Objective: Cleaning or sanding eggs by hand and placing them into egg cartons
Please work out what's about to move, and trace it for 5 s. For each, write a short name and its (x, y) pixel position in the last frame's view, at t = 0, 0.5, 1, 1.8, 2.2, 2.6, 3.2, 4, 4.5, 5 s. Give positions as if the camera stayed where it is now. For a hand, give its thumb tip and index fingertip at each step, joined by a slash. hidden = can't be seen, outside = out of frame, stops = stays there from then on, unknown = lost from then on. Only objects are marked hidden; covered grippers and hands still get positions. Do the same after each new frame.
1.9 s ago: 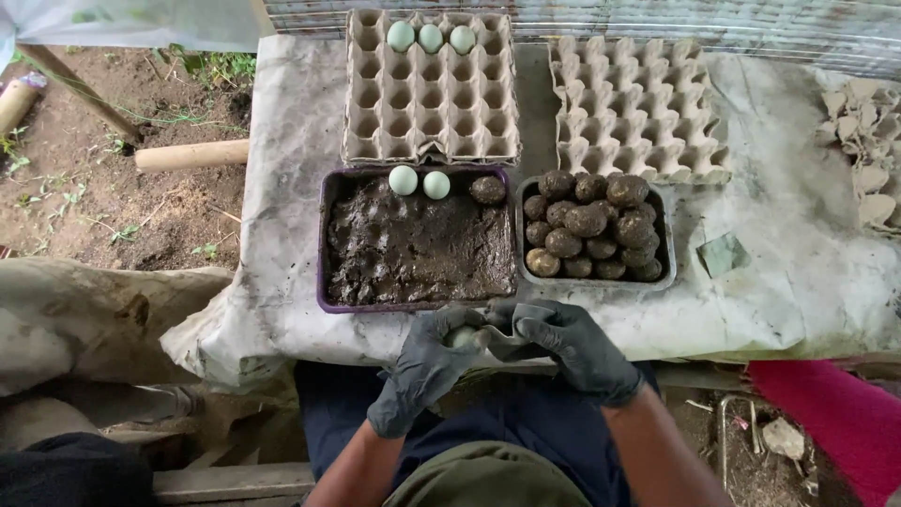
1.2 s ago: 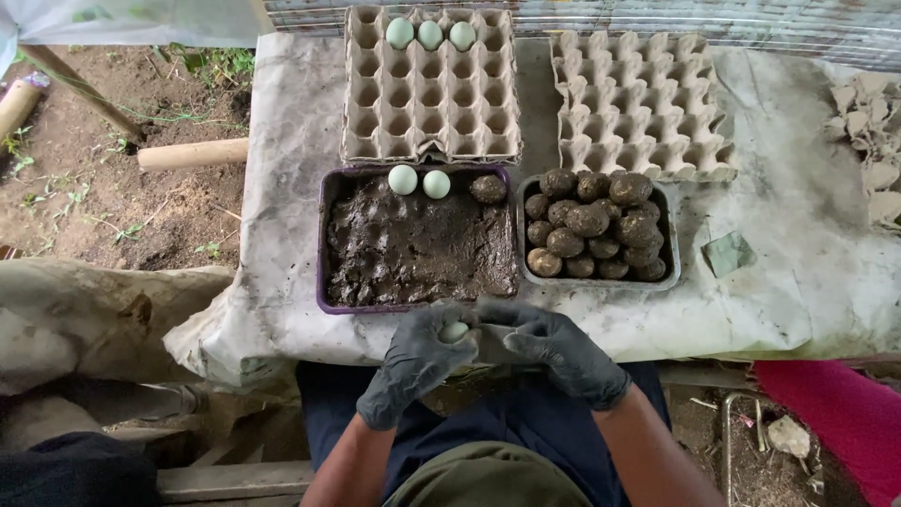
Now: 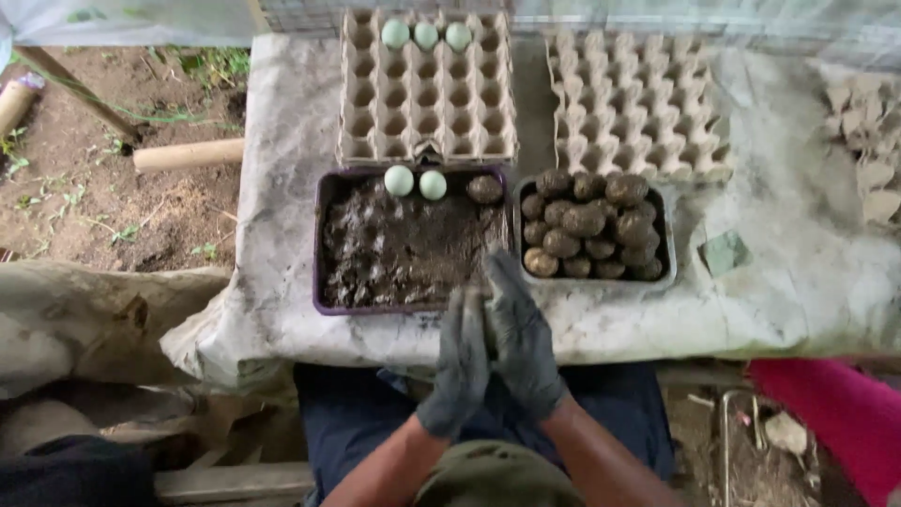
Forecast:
gray sandpaper piece: hidden (460, 295) (462, 286) (465, 274) (493, 304) hidden hidden hidden hidden hidden
left hand: (466, 313)/(473, 295) (457, 304)/(452, 302) (454, 310)/(461, 280) (437, 306)/(440, 269) (441, 274)/(478, 289) (456, 293)/(453, 267) (438, 276)/(487, 278) (472, 306)/(480, 278) (473, 321)/(458, 284) (462, 299)/(474, 280)
right hand: (498, 315)/(491, 272) (476, 339)/(473, 289) (481, 324)/(483, 271) (465, 337)/(470, 285) (482, 308)/(464, 272) (469, 356)/(460, 306) (490, 326)/(489, 274) (515, 304)/(484, 281) (476, 356)/(466, 307) (481, 346)/(473, 295)

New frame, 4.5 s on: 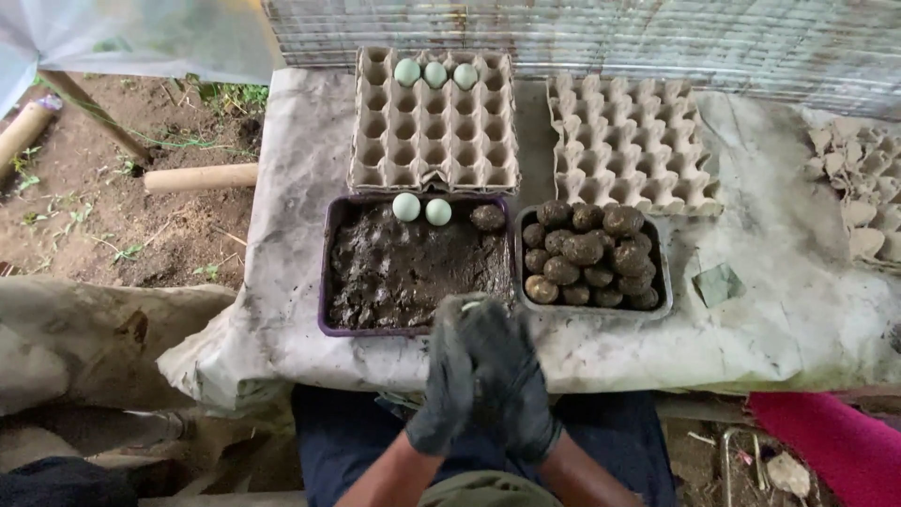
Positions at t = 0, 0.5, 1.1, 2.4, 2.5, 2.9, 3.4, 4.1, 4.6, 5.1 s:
pale green egg: (473, 313) (480, 324) (489, 337) (474, 314) (497, 331) (476, 311) (478, 312) (480, 313) (481, 326) (477, 315)
gray sandpaper piece: hidden hidden hidden hidden (501, 303) hidden hidden (505, 310) (498, 325) (509, 325)
left hand: (475, 341)/(462, 305) (466, 319)/(477, 301) (461, 315)/(481, 304) (455, 308)/(460, 288) (467, 308)/(489, 299) (468, 302)/(491, 295) (486, 330)/(460, 306) (461, 304)/(471, 286) (457, 304)/(479, 293) (457, 302)/(481, 281)
right hand: (479, 375)/(469, 326) (484, 364)/(477, 314) (500, 346)/(498, 295) (482, 375)/(490, 313) (499, 351)/(513, 293) (482, 366)/(495, 315) (496, 363)/(487, 317) (498, 332)/(513, 289) (487, 365)/(488, 331) (487, 355)/(490, 308)

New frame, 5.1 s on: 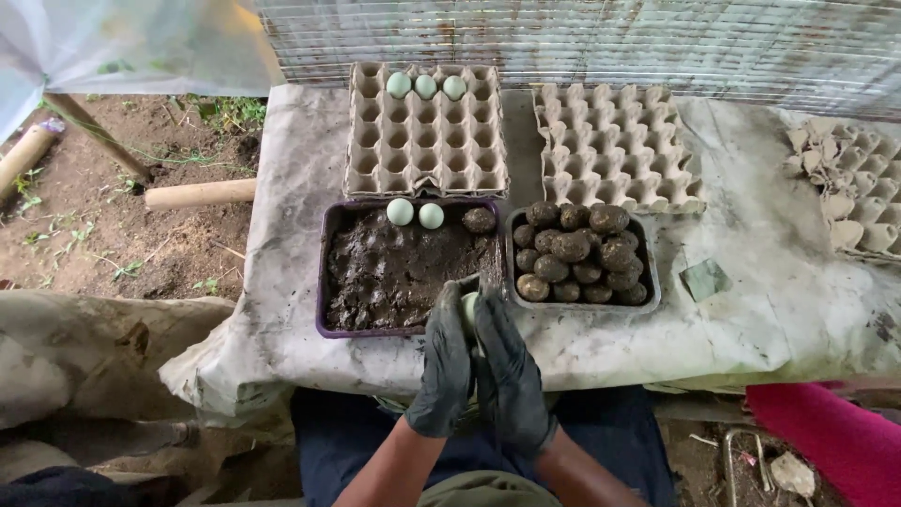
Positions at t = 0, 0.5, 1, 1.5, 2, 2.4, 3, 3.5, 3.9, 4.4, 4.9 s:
pale green egg: (470, 314) (482, 337) (469, 318) (466, 328) (462, 339) (455, 351) (500, 414) (490, 406) (499, 401) (451, 316) (446, 324)
gray sandpaper piece: (501, 321) (512, 322) (520, 318) (528, 315) (535, 312) (561, 298) (533, 264) (554, 252) (520, 258) (454, 338) (520, 285)
left hand: (451, 301)/(474, 282) (468, 306)/(487, 305) (443, 295)/(469, 311) (438, 302)/(457, 305) (452, 294)/(493, 297) (449, 303)/(498, 297) (519, 380)/(542, 346) (508, 369)/(550, 338) (513, 359)/(527, 321) (427, 292)/(429, 257) (432, 295)/(437, 265)
right hand: (480, 349)/(481, 303) (517, 309)/(517, 288) (512, 368)/(503, 310) (493, 347)/(471, 304) (549, 317)/(542, 301) (586, 303)/(583, 284) (547, 270)/(563, 228) (575, 261)/(571, 230) (539, 264)/(541, 228) (475, 352)/(463, 313) (527, 307)/(515, 306)

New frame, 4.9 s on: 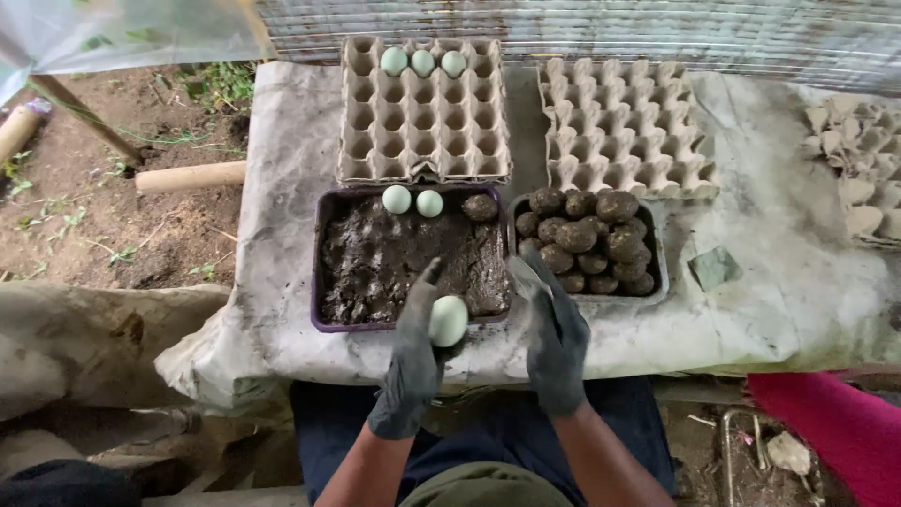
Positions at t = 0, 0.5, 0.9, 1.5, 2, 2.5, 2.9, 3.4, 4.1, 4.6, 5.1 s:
pale green egg: (448, 321) (459, 326) (457, 325) (464, 348) (449, 318) (457, 316) (448, 322) (479, 343) (436, 312) (466, 319) (499, 362)
gray sandpaper piece: (525, 279) (500, 321) (488, 310) (483, 293) (544, 306) (464, 332) (469, 341) (520, 305) hidden hidden (527, 256)
left hand: (432, 292)/(438, 258) (465, 300)/(467, 267) (457, 298)/(473, 268) (475, 322)/(486, 304) (462, 305)/(466, 294) (440, 300)/(435, 266) (440, 300)/(427, 252) (447, 307)/(444, 260) (418, 283)/(449, 277) (436, 296)/(463, 266) (479, 322)/(473, 270)
right hand: (532, 303)/(519, 300) (493, 295)/(496, 285) (491, 338)/(487, 312) (511, 330)/(499, 293) (541, 315)/(529, 277) (472, 375)/(468, 325) (474, 365)/(477, 313) (504, 317)/(500, 278) (505, 359)/(496, 325) (475, 345)/(471, 296) (527, 274)/(537, 231)

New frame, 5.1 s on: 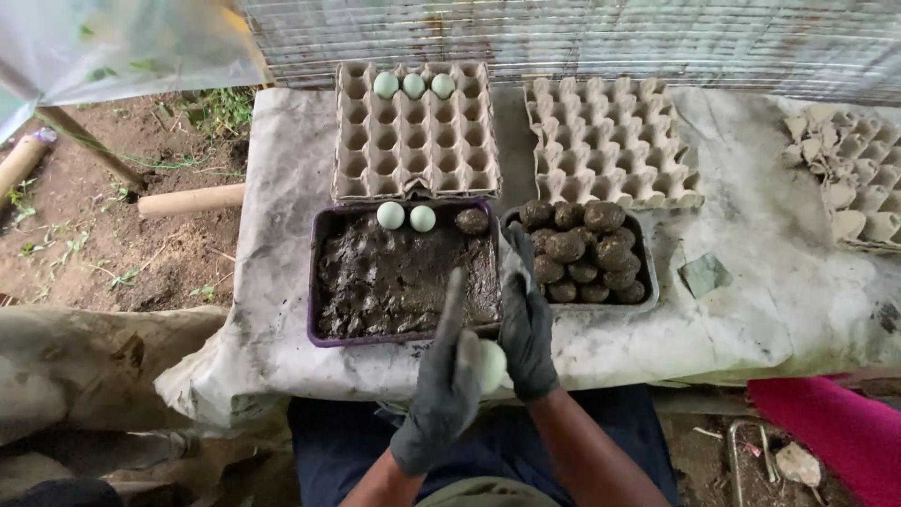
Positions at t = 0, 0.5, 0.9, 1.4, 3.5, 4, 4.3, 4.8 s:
pale green egg: (487, 366) (467, 341) (457, 333) (446, 324) (460, 328) (443, 319) (453, 311) (448, 316)
gray sandpaper piece: (511, 262) (492, 273) (477, 291) (457, 311) hidden (457, 308) (508, 302) (467, 301)
left hand: (466, 327)/(459, 277) (455, 315)/(473, 301) (434, 303)/(453, 293) (434, 293)/(443, 280) (440, 304)/(459, 282) (422, 295)/(431, 268) (438, 291)/(468, 290) (424, 298)/(432, 266)
right hand: (511, 280)/(521, 237) (484, 302)/(482, 257) (467, 335)/(458, 290) (469, 345)/(462, 299) (517, 307)/(505, 272) (463, 351)/(459, 301) (509, 321)/(500, 288) (493, 347)/(481, 318)

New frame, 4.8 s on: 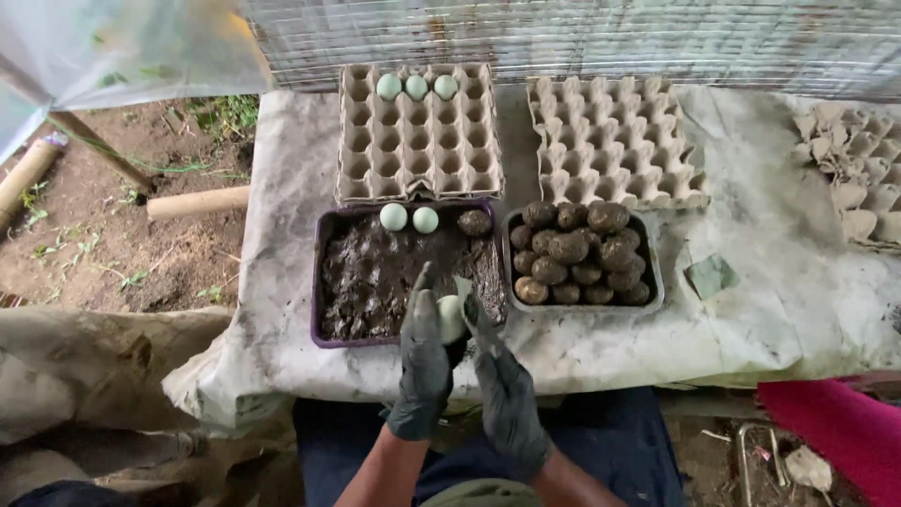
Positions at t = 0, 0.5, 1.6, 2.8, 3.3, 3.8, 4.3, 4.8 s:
pale green egg: (449, 318) (433, 311) (460, 332) (465, 347) (449, 333) (442, 333) (457, 342) (434, 332)
gray sandpaper piece: (469, 303) (479, 330) (534, 310) (474, 328) hidden hidden hidden hidden
left hand: (425, 300)/(433, 268) (409, 286)/(435, 263) (443, 312)/(468, 306) (449, 328)/(431, 291) (446, 321)/(430, 283) (433, 316)/(425, 276) (423, 313)/(432, 278) (408, 302)/(429, 272)
right hand: (494, 349)/(482, 320) (512, 339)/(489, 336) (521, 315)/(530, 310) (475, 361)/(475, 313) (484, 366)/(468, 321) (482, 366)/(463, 319) (488, 362)/(474, 312) (482, 369)/(467, 323)

